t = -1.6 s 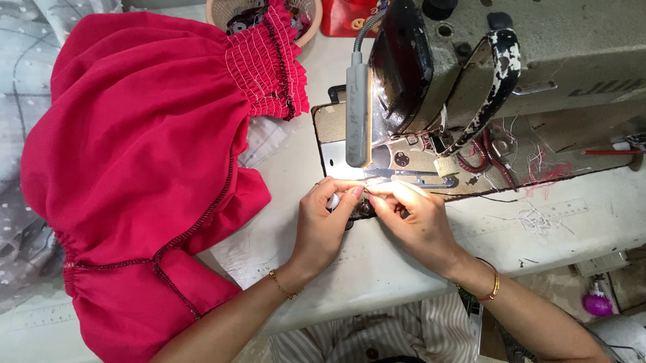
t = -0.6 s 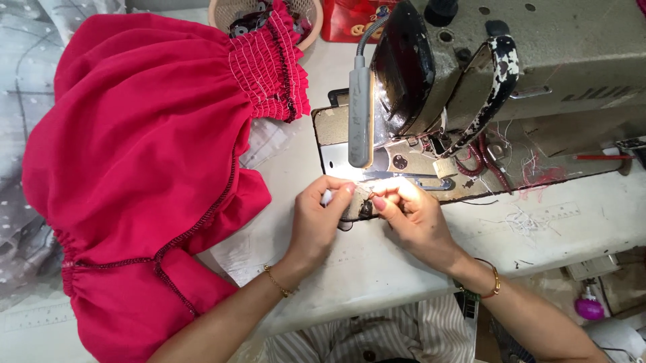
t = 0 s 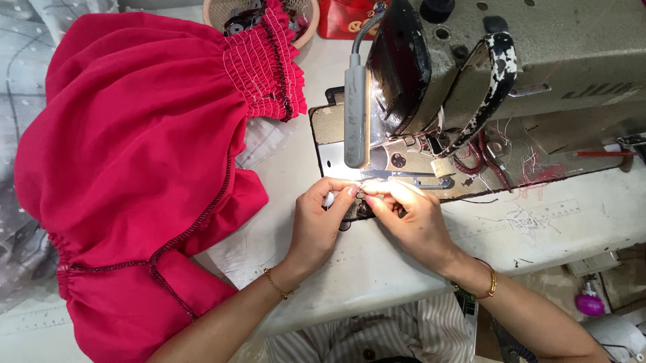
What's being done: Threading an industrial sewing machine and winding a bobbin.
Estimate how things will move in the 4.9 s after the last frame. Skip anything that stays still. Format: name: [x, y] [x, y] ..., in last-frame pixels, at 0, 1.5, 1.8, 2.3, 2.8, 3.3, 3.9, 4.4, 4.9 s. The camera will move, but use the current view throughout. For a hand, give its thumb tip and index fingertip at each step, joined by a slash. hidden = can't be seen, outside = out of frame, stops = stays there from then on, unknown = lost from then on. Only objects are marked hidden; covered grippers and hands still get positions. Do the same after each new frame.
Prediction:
right hand: [372, 201]/[370, 188] [378, 197]/[374, 196] [377, 198]/[373, 195] [383, 196]/[383, 192] [396, 199]/[399, 189] [378, 204]/[375, 190] stops

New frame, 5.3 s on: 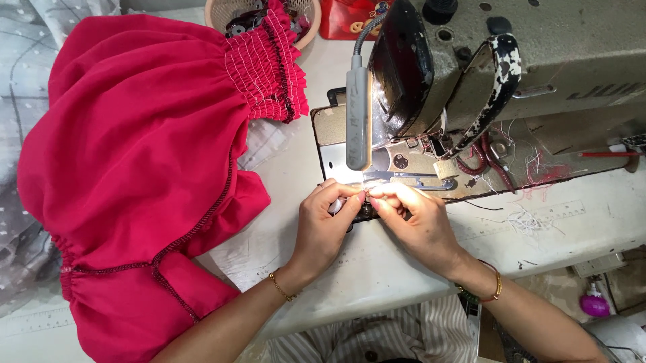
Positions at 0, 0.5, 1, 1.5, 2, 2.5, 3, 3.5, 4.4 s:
bobbin of white thread: [335, 206] [344, 207] [346, 204] [347, 201] [356, 199] [356, 199] hidden hidden hidden
strand of black thread: [480, 207] [482, 210] [480, 212] [485, 216] [491, 217] [498, 229] stops
left hand: [361, 197]/[360, 197] [365, 201]/[362, 201] [360, 199]/[365, 195] [363, 200]/[356, 188] [352, 192]/[352, 192] [354, 194]/[355, 193] [347, 213]/[349, 216] [367, 206]/[367, 202] [361, 202]/[359, 200]
right hand: [377, 205]/[376, 193] [382, 203]/[377, 179] [380, 198]/[377, 182] [380, 204]/[370, 185] [405, 216]/[400, 197] outside [358, 231]/[367, 206] [385, 210]/[386, 200] [386, 214]/[381, 200]

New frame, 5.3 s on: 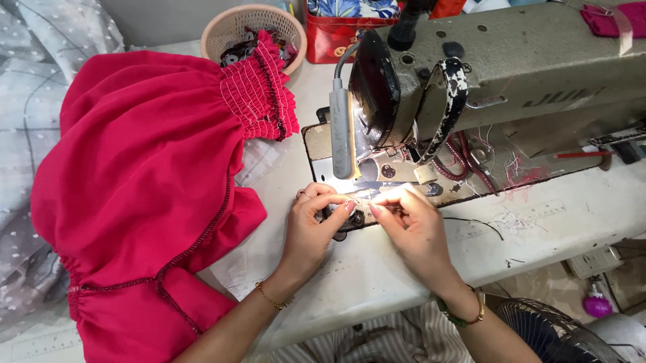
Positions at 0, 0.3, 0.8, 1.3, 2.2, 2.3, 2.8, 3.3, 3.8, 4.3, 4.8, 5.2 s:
left hand: [351, 207]/[349, 205] [350, 208]/[351, 205] [353, 214]/[355, 215] [366, 229]/[364, 229] [356, 218]/[355, 217] [355, 217]/[354, 217] [349, 209]/[351, 205] stops
right hand: [375, 209]/[378, 208] [373, 218]/[370, 209] [393, 199]/[383, 203] [390, 190]/[388, 204] [370, 202]/[362, 194] [370, 206]/[365, 196] [376, 213]/[371, 203] [377, 217]/[368, 202] stops

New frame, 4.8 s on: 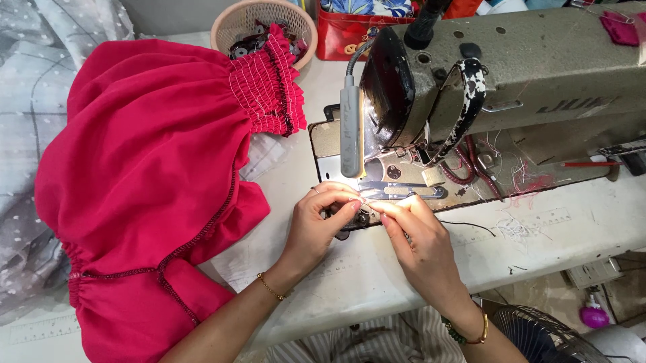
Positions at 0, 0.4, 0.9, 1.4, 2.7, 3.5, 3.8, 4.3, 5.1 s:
right hand: [386, 218]/[378, 203] [383, 220]/[377, 204] [375, 216]/[373, 204] [372, 216]/[373, 210] [374, 219]/[376, 209] [376, 218]/[369, 215] [376, 215]/[366, 216] [376, 215]/[367, 216] [373, 216]/[364, 220]

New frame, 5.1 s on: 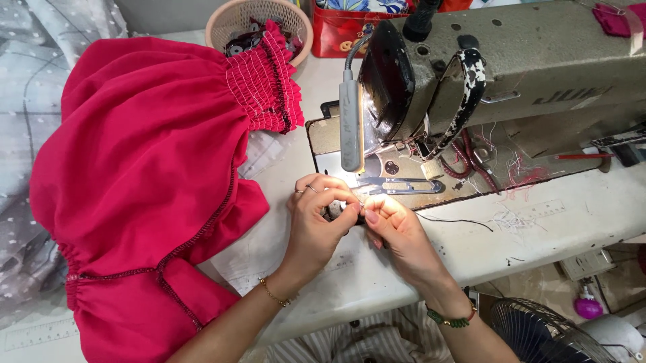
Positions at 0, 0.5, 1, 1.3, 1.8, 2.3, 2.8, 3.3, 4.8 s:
dark metal thread snips: [401, 186] [401, 186] [401, 186] [401, 186] [401, 186] [401, 186] [384, 188] hidden [387, 189]
strand of black thread: [452, 221] [466, 217] [544, 224] [537, 220] [519, 211] [483, 193] stops
left hand: [357, 207]/[352, 206] [336, 204]/[333, 203] [326, 207]/[324, 205] [352, 204]/[350, 205] [349, 205]/[349, 204] [348, 202]/[348, 201] [352, 201]/[350, 196] [351, 202]/[350, 199] [346, 199]/[341, 190]
right hand: [369, 212]/[361, 216] [408, 224]/[408, 226] [615, 216]/[610, 208] outside/[639, 219] outside/[645, 229] [400, 184]/[398, 181] [395, 191]/[392, 187] [376, 188]/[378, 185] [365, 186]/[371, 184]

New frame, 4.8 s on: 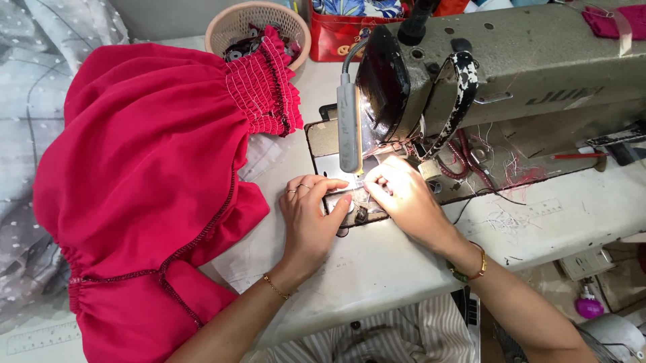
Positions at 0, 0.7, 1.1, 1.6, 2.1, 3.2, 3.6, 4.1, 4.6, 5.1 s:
dark metal thread snips: [388, 188] [395, 189] [398, 189] [412, 190] stops
left hand: [348, 199]/[343, 190] [360, 207]/[357, 203] [356, 203]/[354, 201] [354, 201]/[353, 198] [353, 202]/[354, 197] [357, 202]/[356, 198] [357, 201]/[357, 197] [358, 203]/[357, 200] [357, 202]/[354, 200] [353, 200]/[353, 199]
right hand: [366, 186]/[372, 184] [377, 196]/[378, 195] [399, 209]/[399, 196] [374, 218]/[370, 205] [373, 218]/[369, 203] [372, 214]/[370, 203] [374, 214]/[371, 202] [370, 215]/[370, 205] [380, 211]/[378, 204] [372, 216]/[366, 199]

